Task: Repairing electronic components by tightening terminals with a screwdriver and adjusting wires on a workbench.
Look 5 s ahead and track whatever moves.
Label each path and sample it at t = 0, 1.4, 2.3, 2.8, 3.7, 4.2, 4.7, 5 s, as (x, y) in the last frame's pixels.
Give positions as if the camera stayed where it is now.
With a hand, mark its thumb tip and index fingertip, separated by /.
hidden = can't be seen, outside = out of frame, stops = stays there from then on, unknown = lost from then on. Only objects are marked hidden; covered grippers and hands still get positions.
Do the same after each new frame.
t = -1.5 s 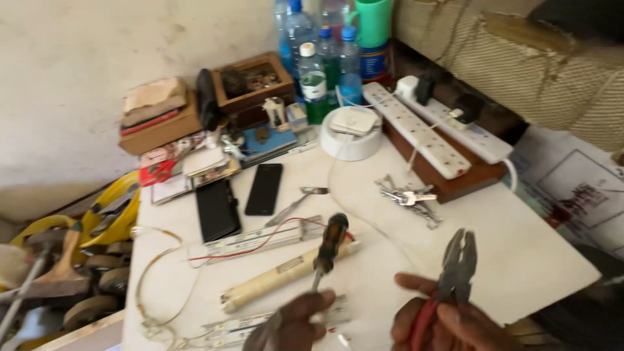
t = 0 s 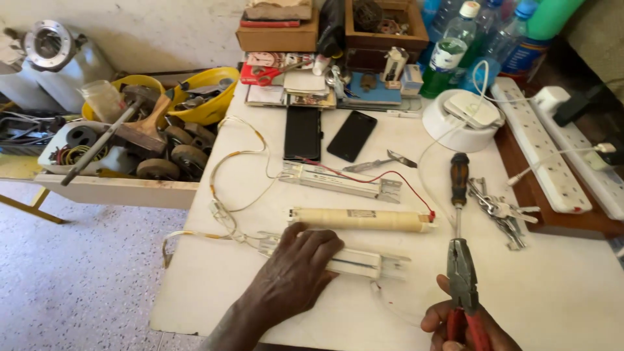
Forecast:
black and orange screwdriver: (459, 197) (459, 197) (459, 197) (459, 197) (459, 197) (454, 175) (443, 138) (420, 157)
red-handled pliers: (465, 300) (449, 245) (442, 245) stops
left hand: (336, 274)/(341, 247) (250, 265)/(260, 245) (251, 257)/(254, 249) (254, 247)/(257, 241) (269, 259)/(279, 248) (276, 270)/(275, 263) stops
right hand: (447, 346)/(442, 282) (454, 264)/(462, 227) (358, 280)/(352, 252) unknown

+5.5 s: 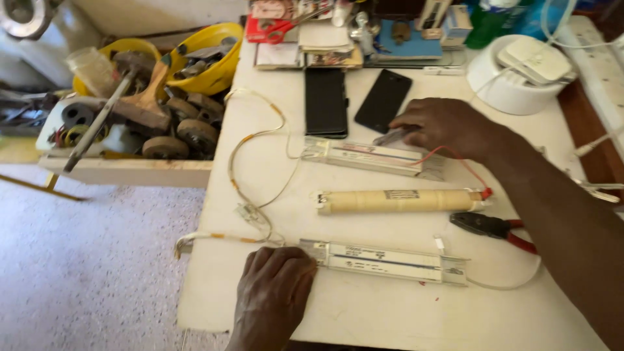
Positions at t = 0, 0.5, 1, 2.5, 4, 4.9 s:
clear tester screwdriver: (393, 136) (382, 174) (363, 244) (303, 258) (302, 253) (311, 250)
white rectangular lamp ballast: (383, 262) (383, 262) (360, 260) (358, 257) (347, 253) (337, 258)
left hand: (312, 267)/(312, 265) (290, 266)/(304, 255) (292, 263)/(291, 271) (294, 264)/(293, 270) (289, 258)/(306, 253) (291, 261)/(305, 255)

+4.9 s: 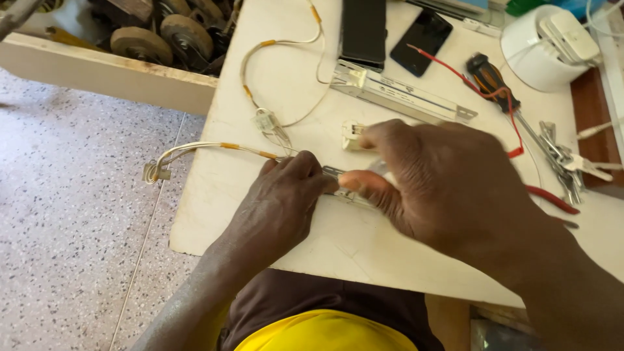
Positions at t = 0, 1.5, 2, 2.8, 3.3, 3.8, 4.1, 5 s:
clear tester screwdriver: (375, 171) hidden hidden (399, 164) (392, 169) (385, 173) (390, 163) (379, 167)
white rectangular lamp ballast: (361, 198) (357, 193) (354, 192) (358, 194) (359, 193) (364, 194) (369, 193) (374, 197)
left hand: (319, 191)/(335, 187) (315, 190)/(339, 183) (315, 191)/(346, 179) (315, 190)/(341, 183) (322, 188)/(341, 183) (318, 191)/(340, 183) (320, 191)/(339, 183) (315, 194)/(327, 189)
right hand: (357, 174)/(373, 146) (374, 176)/(375, 139) (387, 179)/(380, 152) (374, 180)/(391, 136) (389, 175)/(380, 147) (388, 175)/(368, 148) (396, 170)/(368, 136) (395, 170)/(368, 150)

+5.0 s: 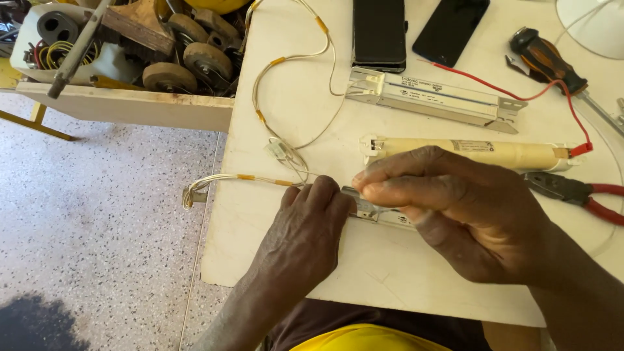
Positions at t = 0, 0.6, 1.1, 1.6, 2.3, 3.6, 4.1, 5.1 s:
clear tester screwdriver: (388, 208) (386, 197) (397, 193) (415, 200) (422, 170) (384, 219) (379, 212) (357, 190)
white rectangular lamp ballast: (400, 218) (420, 212) (397, 219) (366, 205) (391, 203) (365, 200) (380, 202) (391, 212)
white wire harness with connectors: (280, 149) (280, 149) (278, 146) (276, 139) (273, 136) stops
left hand: (335, 219)/(347, 212) (334, 223)/(350, 211) (329, 223)/(334, 222) (319, 214)/(323, 219) (326, 204)/(321, 212) (322, 210)/(326, 211) (322, 212)/(328, 211) (321, 211)/(331, 210)
right hand: (409, 209)/(374, 191) (393, 215)/(397, 159) (404, 208)/(418, 178) (420, 201)/(418, 199) (424, 189)/(437, 163) (399, 230)/(388, 216) (398, 223)/(396, 206) (392, 199)/(373, 189)

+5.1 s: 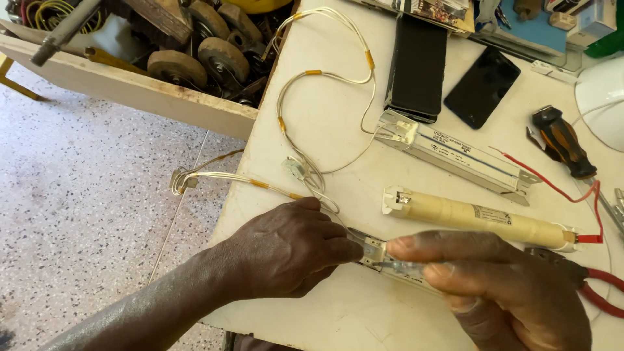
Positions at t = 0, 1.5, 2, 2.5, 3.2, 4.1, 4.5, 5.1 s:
clear tester screwdriver: (409, 268) (419, 272) (422, 272) (418, 269) (419, 255) (415, 258) (420, 260) (453, 303)
white rectangular lamp ballast: (414, 274) (432, 283) (408, 270) (417, 278) (418, 278) (401, 272) (399, 271) (445, 302)
white wire harness with connectors: (295, 169) (295, 168) (296, 167) (295, 169) (294, 169) (295, 165) (295, 165) (332, 217)
left hand: (338, 258)/(349, 259) (336, 257)/(345, 259) (335, 257)/(346, 259) (334, 257)/(341, 260) (340, 261)/(334, 261) (324, 259)/(345, 255) (335, 255)/(342, 255) (392, 298)/(391, 300)
right hand: (452, 290)/(429, 272) (465, 296)/(446, 262) (430, 316)/(446, 280) (443, 285)/(432, 274) (440, 259)/(459, 226) (412, 258)/(448, 234) (413, 262)/(443, 236) (474, 306)/(494, 293)

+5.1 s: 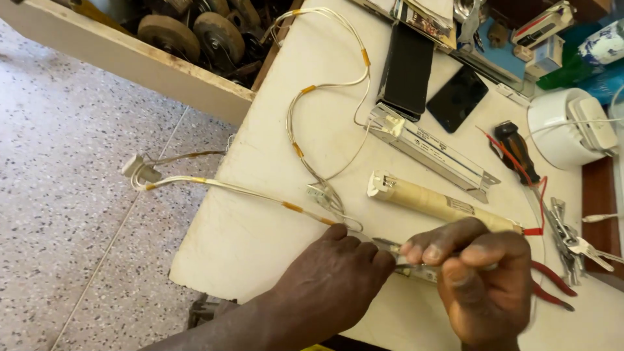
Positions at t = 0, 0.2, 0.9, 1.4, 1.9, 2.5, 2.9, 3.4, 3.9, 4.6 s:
clear tester screwdriver: (434, 265) (483, 260) (497, 268) (498, 267) hidden hidden hidden hidden hidden hidden
white rectangular lamp ballast: (424, 269) (431, 266) (446, 272) (447, 273) (432, 260) (413, 248) (415, 245) (477, 265) (548, 285) (512, 281)
white wire harness with connectors: (322, 196) (326, 194) (329, 190) (330, 195) (325, 197) (323, 200) (324, 196) (320, 188) (349, 195) (324, 184)
left hand: (372, 272)/(371, 275) (374, 268)/(379, 268) (386, 258)/(380, 256) (373, 258)/(373, 267) (364, 262)/(381, 257) (363, 271)/(373, 271) (373, 256)/(388, 258) (344, 262)/(353, 252) (356, 264)/(412, 252) (367, 257)/(375, 260)
right hand: (451, 267)/(469, 255) (527, 260)/(508, 237) (551, 244)/(504, 284) (553, 243)/(507, 281) (528, 254)/(485, 291) (515, 251)/(475, 284) (507, 261)/(467, 294) (493, 245)/(465, 288) (522, 261)/(477, 298) (503, 247)/(475, 287)

